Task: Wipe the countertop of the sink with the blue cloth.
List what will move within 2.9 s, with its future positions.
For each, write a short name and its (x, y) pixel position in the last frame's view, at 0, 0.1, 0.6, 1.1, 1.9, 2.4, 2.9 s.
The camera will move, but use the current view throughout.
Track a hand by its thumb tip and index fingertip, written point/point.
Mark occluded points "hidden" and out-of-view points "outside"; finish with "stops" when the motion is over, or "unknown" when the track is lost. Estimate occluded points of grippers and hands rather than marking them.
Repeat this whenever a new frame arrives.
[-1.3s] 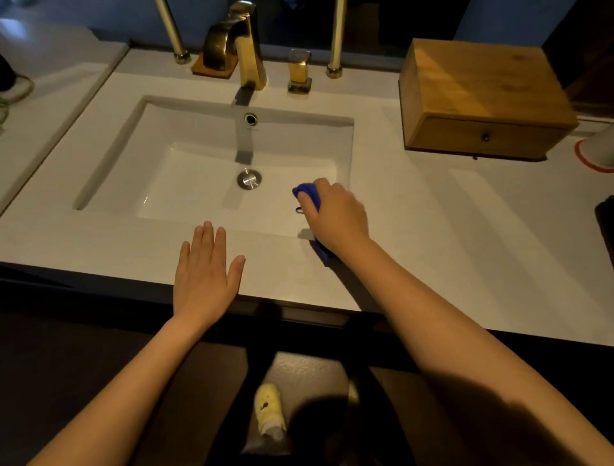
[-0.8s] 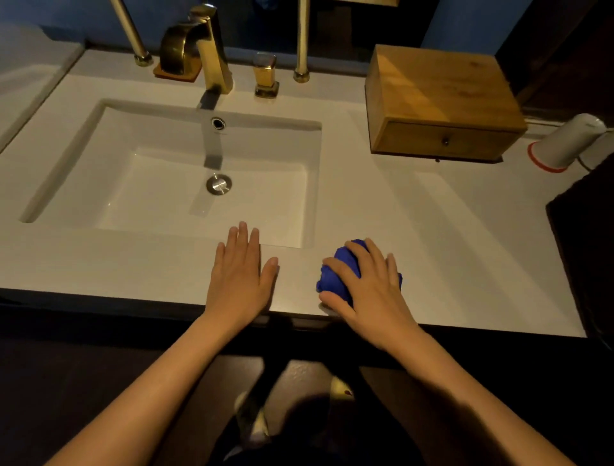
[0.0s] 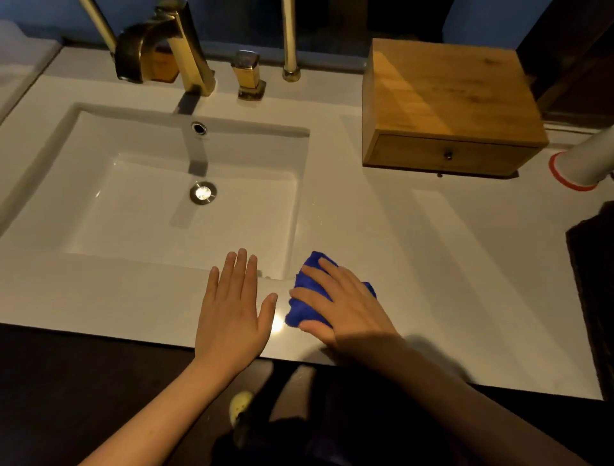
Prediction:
blue cloth: (321, 290) (322, 241) (316, 258) (318, 160) (355, 274) (265, 282) (194, 312)
left hand: (272, 293)/(251, 254) (271, 293)/(250, 256) (272, 294)/(250, 259) (273, 292)/(250, 259) (272, 294)/(250, 256) (241, 257)/(257, 253) (171, 275)/(171, 265)
right hand: (302, 319)/(297, 292) (304, 266)/(300, 241) (297, 287)/(292, 265) (298, 174)/(297, 159) (337, 256)/(351, 233) (262, 252)/(259, 229) (213, 303)/(232, 308)

